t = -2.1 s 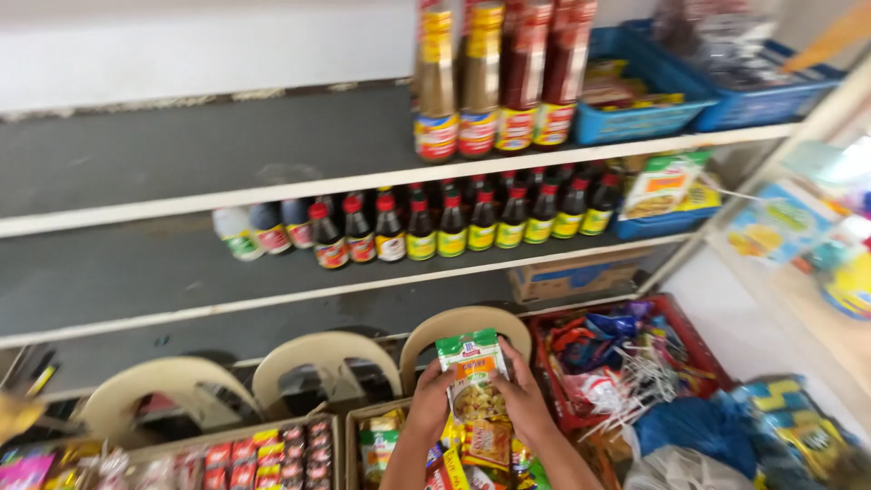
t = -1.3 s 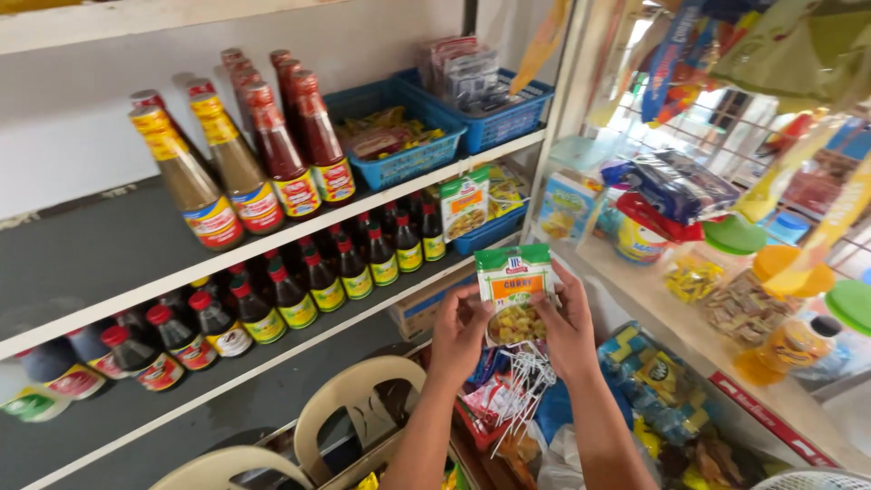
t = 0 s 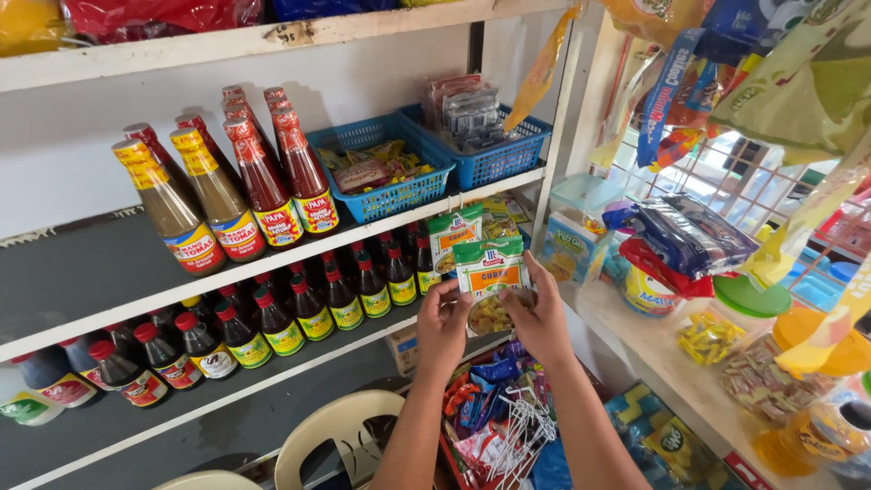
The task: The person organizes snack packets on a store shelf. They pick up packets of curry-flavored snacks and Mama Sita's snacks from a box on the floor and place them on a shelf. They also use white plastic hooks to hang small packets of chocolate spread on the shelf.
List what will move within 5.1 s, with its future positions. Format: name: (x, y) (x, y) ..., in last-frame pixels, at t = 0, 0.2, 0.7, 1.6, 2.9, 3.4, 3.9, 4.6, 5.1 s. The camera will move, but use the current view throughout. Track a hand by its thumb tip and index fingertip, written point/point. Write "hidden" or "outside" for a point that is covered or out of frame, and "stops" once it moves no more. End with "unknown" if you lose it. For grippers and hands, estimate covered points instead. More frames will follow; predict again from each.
green McCormick curry packet: (490, 283) (485, 283) (478, 271) (461, 244) (478, 256) stops
left hand: (469, 296)/(463, 285) (465, 294)/(453, 279) (461, 287)/(450, 276) (447, 257)/(442, 256) outside/(390, 472) outside outside outside outside
right hand: (503, 291)/(526, 253) (499, 290)/(520, 253) (493, 270)/(510, 242) (474, 248)/(492, 215) outside/(387, 460) outside outside outside outside

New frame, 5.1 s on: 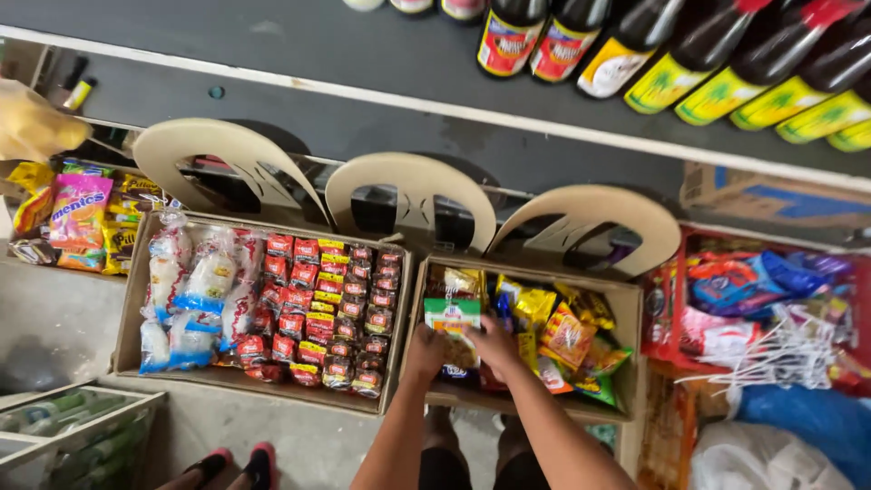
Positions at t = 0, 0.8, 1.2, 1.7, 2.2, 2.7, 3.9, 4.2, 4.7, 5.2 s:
green McCormick curry packet: (452, 331) (423, 346) (416, 333) (402, 334) (403, 337) (414, 353) outside outside outside outside
brown Mama Sita's packet: hidden (448, 314) (452, 301) (447, 301) (444, 301) (479, 320) outside outside outside outside
left hand: (442, 330)/(441, 331) (413, 352)/(416, 343) (407, 340)/(411, 334) (393, 345)/(395, 336) (393, 348)/(397, 339) (402, 360)/(405, 350) outside outside outside outside
right hand: (464, 327)/(467, 319) (458, 331)/(467, 319) (456, 315)/(474, 297) (451, 314)/(460, 307) (442, 318)/(453, 315) (477, 333)/(485, 323) outside outside outside outside

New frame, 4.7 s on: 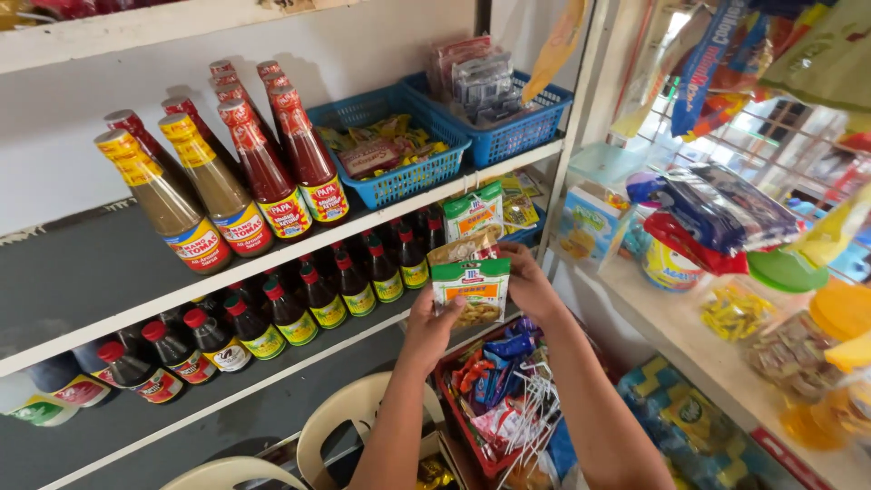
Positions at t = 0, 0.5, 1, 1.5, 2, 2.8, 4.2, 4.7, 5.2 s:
green McCormick curry packet: (474, 214) (465, 207) (472, 215) (504, 229) (536, 243) (447, 318) hidden hidden hidden
green McCormick curry packet: (471, 291) (479, 261) (487, 264) (517, 293) (560, 315) (518, 385) (447, 336) (450, 334) (443, 338)
brown Mama Sita's packet: (463, 249) (476, 215) (478, 221) (512, 249) (554, 274) (535, 327) (541, 300) (536, 300) (507, 279)
left hand: (461, 296)/(458, 279) (473, 265)/(470, 254) (480, 266)/(477, 255) (511, 298)/(503, 284) (547, 319)/(542, 297) (510, 390)/(502, 368) (439, 346)/(427, 325) (442, 342)/(431, 323) (434, 345)/(424, 329)
right hand: (491, 270)/(483, 258) (493, 232)/(494, 205) (499, 239)/(493, 234) (528, 262)/(521, 258) (565, 276)/(559, 274) (549, 307)/(529, 294) (541, 272)/(548, 253) (535, 269)/(536, 251) (512, 250)/(512, 238)

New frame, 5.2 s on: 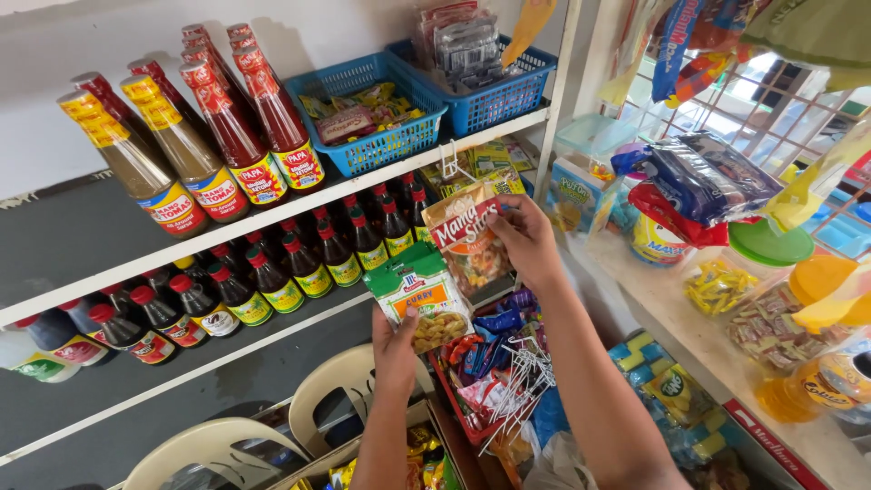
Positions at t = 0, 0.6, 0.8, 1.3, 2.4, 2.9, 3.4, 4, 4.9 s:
green McCormick curry packet: (422, 302) (425, 283) (431, 280) (454, 293) (450, 307) (447, 305) (436, 304) (429, 299) (431, 294)
green McCormick curry packet: hidden hidden hidden hidden (513, 242) (493, 231) (467, 216) (461, 203) (454, 202)
brown Mama Sita's packet: (468, 240) (437, 207) (435, 207) (423, 214) stops
left hand: (411, 308)/(403, 293) (411, 291)/(402, 270) (421, 289)/(411, 267) (443, 299)/(437, 277) (434, 313)/(429, 293) (432, 310)/(424, 289) (421, 308)/(413, 285) (412, 302)/(405, 281) (414, 296)/(408, 275)
right hand: (491, 215)/(493, 204) (460, 182)/(463, 195) (458, 184)/(460, 200) (486, 267)/(469, 266) (546, 228)/(538, 224) (521, 215)/(514, 214) (492, 201)/(489, 206) (482, 193)/(480, 197) (473, 187)/(476, 202)

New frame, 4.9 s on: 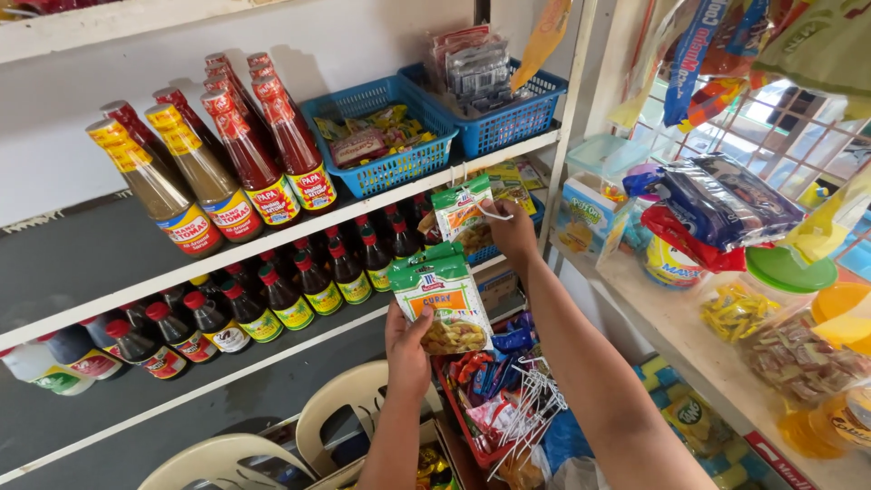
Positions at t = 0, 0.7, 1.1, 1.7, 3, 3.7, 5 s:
green McCormick curry packet: hidden hidden hidden (485, 278) (488, 251) (472, 226) (464, 218)
left hand: (426, 307)/(420, 286) (432, 313)/(427, 292) (429, 314)/(425, 293) (419, 311)/(416, 294) (422, 304)/(414, 285) (412, 306)/(405, 290) (410, 309)/(403, 292)
right hand: (484, 201)/(486, 215) (476, 267)/(465, 273) (476, 297)/(470, 293) (523, 258)/(522, 257) (517, 233)/(513, 228) (498, 213)/(498, 208) (486, 209)/(495, 208)

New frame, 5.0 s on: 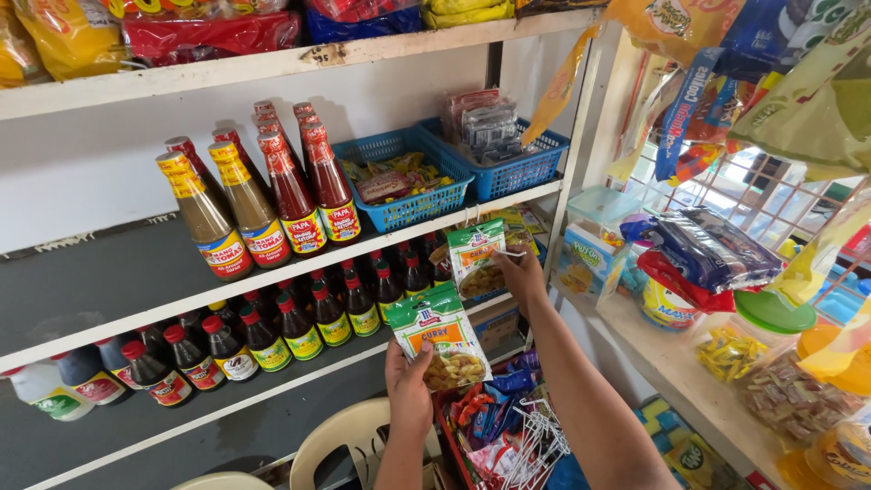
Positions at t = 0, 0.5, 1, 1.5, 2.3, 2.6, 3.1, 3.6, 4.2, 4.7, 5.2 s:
green McCormick curry packet: hidden hidden hidden (512, 304) (534, 273) (525, 272) (501, 263) (486, 250) (475, 245) stops
green McCormick curry packet: (440, 340) (449, 343) (457, 347) (470, 342) (493, 323) (488, 320) (477, 309) (470, 301) (466, 299) (477, 301) (530, 290)
left hand: (425, 342)/(418, 327) (434, 346)/(430, 330) (445, 348)/(443, 330) (459, 345)/(454, 324) (484, 326)/(477, 308) (477, 324)/(473, 307) (470, 313)/(465, 308) (466, 304)/(460, 305) (459, 302)/(452, 294) (472, 302)/(467, 292) (500, 315)/(492, 302)
right hand: (495, 252)/(502, 252) (486, 296)/(472, 305) (485, 339)/(471, 323) (534, 311)/(520, 307) (557, 282)/(544, 279) (545, 280)/(534, 276) (522, 268)/(517, 277) (508, 255)/(513, 263) (493, 251)/(503, 254) (490, 315)/(488, 299) (542, 303)/(547, 287)

